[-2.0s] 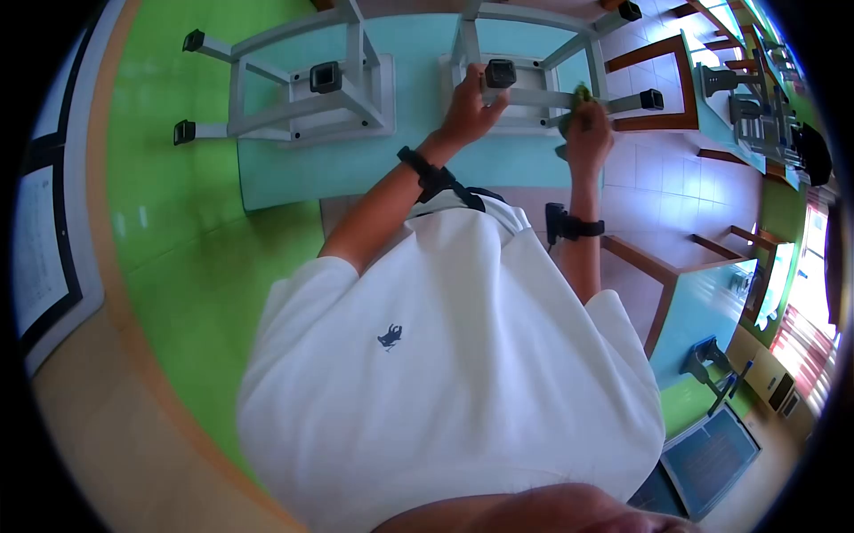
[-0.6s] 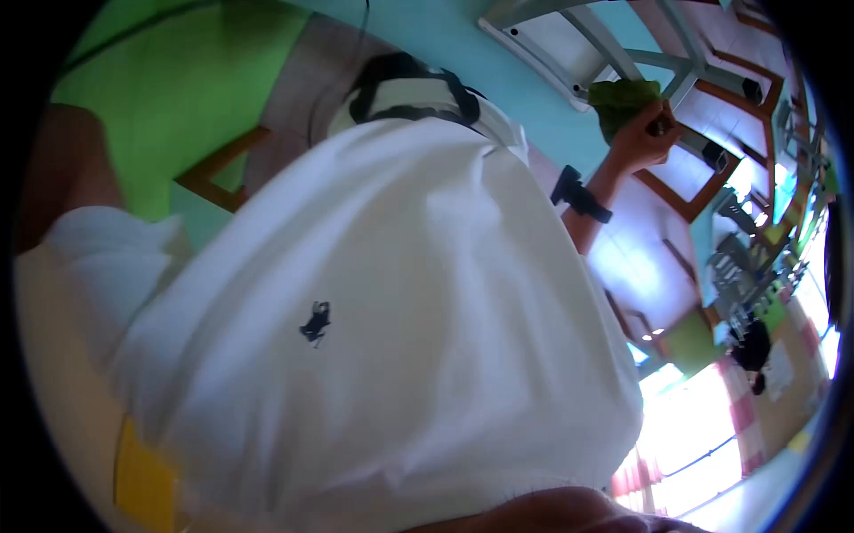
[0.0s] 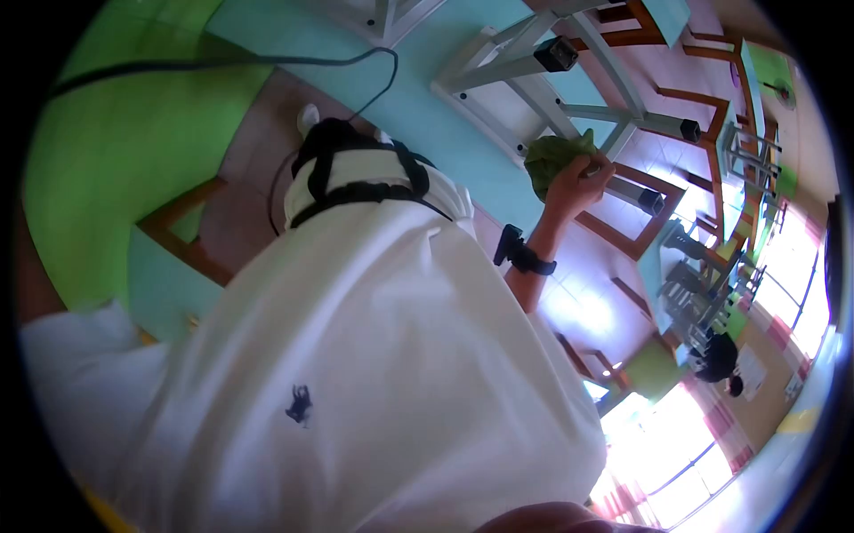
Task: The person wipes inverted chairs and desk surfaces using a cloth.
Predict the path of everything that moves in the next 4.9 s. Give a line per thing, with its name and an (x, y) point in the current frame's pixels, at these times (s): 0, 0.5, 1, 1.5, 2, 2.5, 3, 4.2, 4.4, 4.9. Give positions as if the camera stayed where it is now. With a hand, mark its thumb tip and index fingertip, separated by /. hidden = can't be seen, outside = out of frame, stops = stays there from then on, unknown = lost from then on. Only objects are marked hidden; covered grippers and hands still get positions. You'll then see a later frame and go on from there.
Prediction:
green cloth: (554, 160) (515, 104) (413, 2) outside outside outside outside outside outside outside
right hand: (588, 159)/(596, 153) (548, 104)/(556, 101) outside (279, 2)/outside outside outside outside outside outside unknown

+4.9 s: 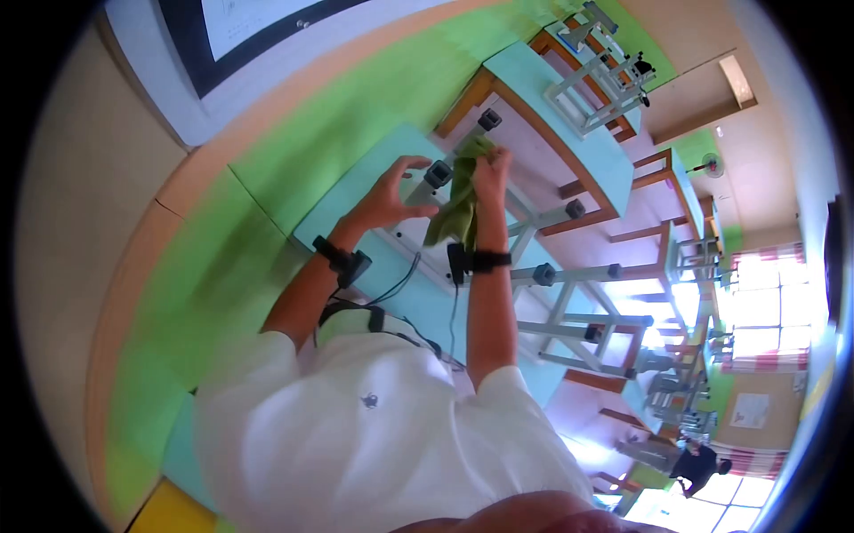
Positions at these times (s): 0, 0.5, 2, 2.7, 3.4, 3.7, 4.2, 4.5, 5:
green cloth: (459, 197) (473, 169) (479, 194) (476, 250) (426, 280) (399, 284) (338, 284) (370, 225) (370, 238)
left hand: (433, 205)/(425, 159) (445, 187)/(441, 182) (445, 185)/(443, 182) (444, 187)/(439, 187) (377, 283)/(389, 251) (386, 291)/(388, 283) (342, 277)/(336, 270) (368, 219)/(361, 209) (381, 238)/(374, 230)
right hand: (484, 155)/(492, 149) (485, 155)/(495, 149) (493, 185)/(505, 181) (464, 273)/(475, 259) (410, 299)/(417, 291) (402, 294)/(408, 284) (415, 323)/(429, 315) (413, 322)/(425, 316) (411, 316)/(426, 316)

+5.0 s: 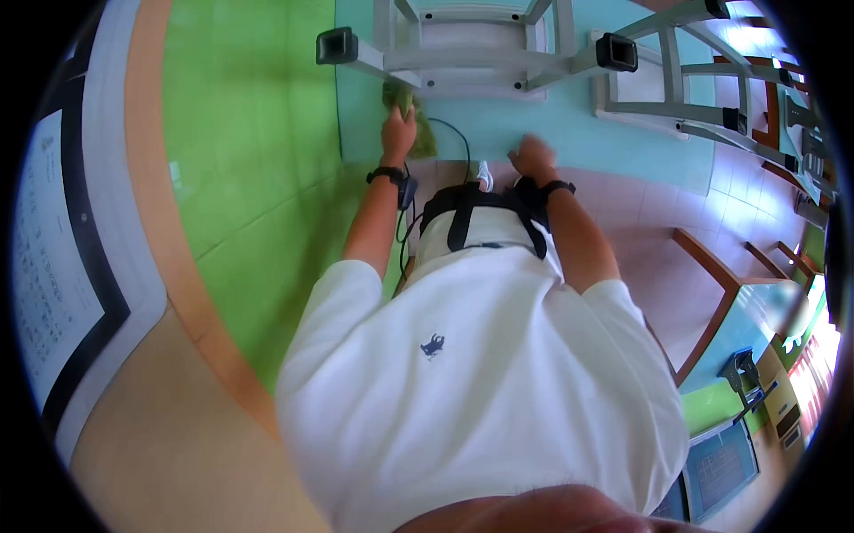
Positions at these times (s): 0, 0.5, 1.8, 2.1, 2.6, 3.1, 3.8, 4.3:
green cloth: (406, 112) (402, 100) (418, 103) (488, 105) (445, 114) (500, 123) (547, 153) (569, 130)
left hand: (414, 104)/(403, 100) (413, 114)/(405, 98) (436, 109)/(434, 108) (517, 118)/(514, 118) (446, 112)/(443, 109) (532, 155)/(525, 139) (545, 199)/(536, 171) (589, 172)/(600, 155)
right hand: (509, 153)/(526, 141) (544, 78)/(568, 53) (556, 45)/(557, 52) (553, 46)/(556, 52) (553, 53)/(557, 52) (568, 142)/(581, 110) (574, 170)/(565, 152) (587, 167)/(583, 159)

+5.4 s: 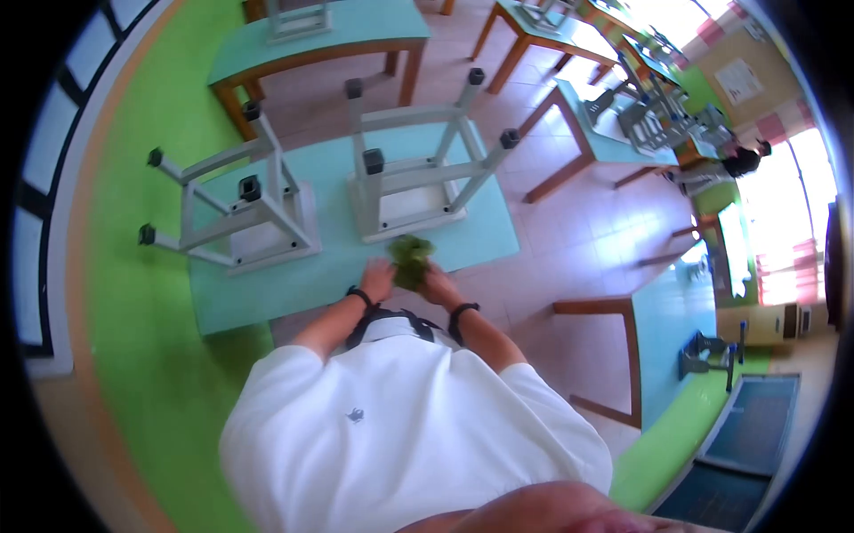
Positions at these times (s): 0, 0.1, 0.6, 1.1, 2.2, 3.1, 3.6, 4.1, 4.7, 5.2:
green cloth: (410, 260) (389, 263) (354, 256) (403, 249) (489, 225) (499, 220) (471, 242) (503, 222) stops
left hand: (388, 283)/(394, 267) (374, 279)/(371, 275) (345, 291)/(349, 271) (397, 272)/(397, 251) (476, 256)/(489, 234) (485, 255)/(495, 235) (452, 266)/(467, 248) (499, 234)/(502, 209) (481, 244)/(480, 227) (494, 243)/(487, 232)
right hand: (417, 283)/(418, 271) (390, 288)/(389, 280) (354, 294)/(358, 292) (407, 264)/(423, 242) (485, 251)/(484, 246) (500, 249)/(499, 250) (474, 262)/(471, 252) (498, 246)/(502, 228) (502, 254)/(497, 230) (524, 238)/(515, 233)

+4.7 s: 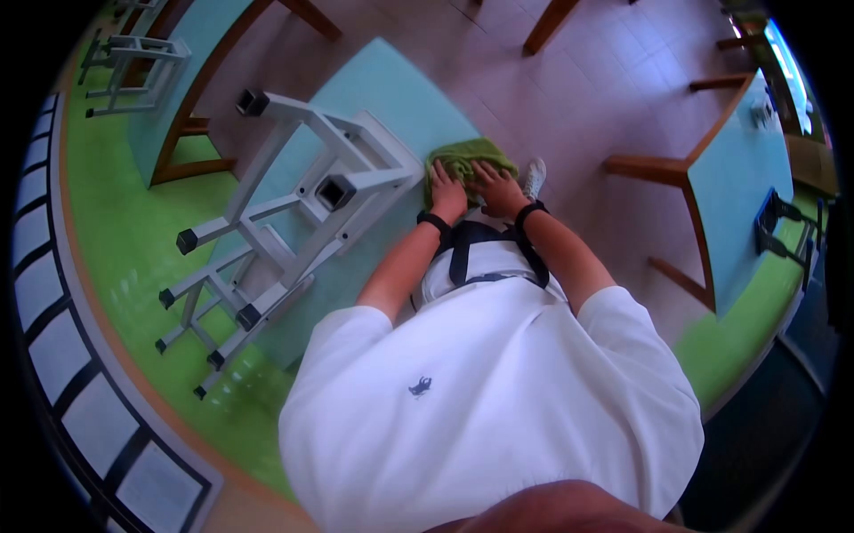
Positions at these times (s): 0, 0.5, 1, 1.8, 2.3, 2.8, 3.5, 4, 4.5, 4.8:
green cloth: (471, 163) (470, 153) (480, 151) outside outside outside outside outside outside outside
left hand: (458, 201)/(452, 176) (477, 188)/(464, 174) (488, 173)/(472, 157) outside outside outside outside outside outside outside
right hand: (485, 210)/(467, 181) (508, 174)/(495, 169) (536, 145)/(519, 146) (632, 2)/outside outside outside outside outside outside outside

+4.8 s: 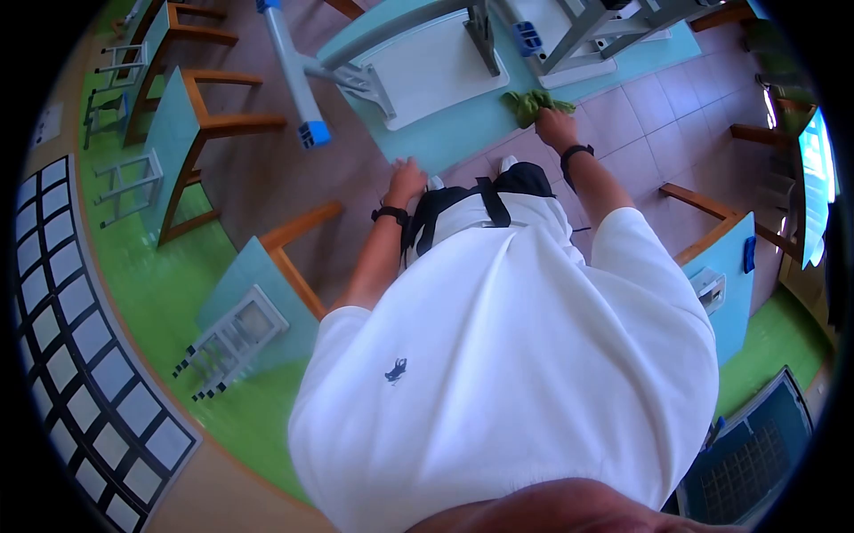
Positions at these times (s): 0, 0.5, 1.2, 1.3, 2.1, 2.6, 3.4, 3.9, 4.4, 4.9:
green cloth: (534, 107) (533, 112) (585, 96) (589, 93) (632, 77) (630, 61) (625, 60) (591, 78) (565, 85) (601, 77)
grey stool with black feet: (571, 33) (571, 33) (571, 33) (571, 33) (562, 13) (559, 13) (565, 16) (566, 15) (574, 16) (582, 15)
left hand: (426, 175)/(416, 160) (505, 135)/(496, 106) (610, 28)/outside (614, 27)/outside (601, 1)/(591, 2) outside/(589, 2) outside/(585, 1) outside/(584, 5) outside/(585, 4) (591, 1)/(590, 10)
right hand: (541, 121)/(540, 122) (546, 124)/(544, 125) (592, 110)/(589, 108) (598, 107)/(595, 106) (640, 81)/(637, 78) (629, 71)/(625, 57) (630, 71)/(619, 59) (602, 86)/(587, 78) (582, 95)/(566, 89) (605, 82)/(592, 74)

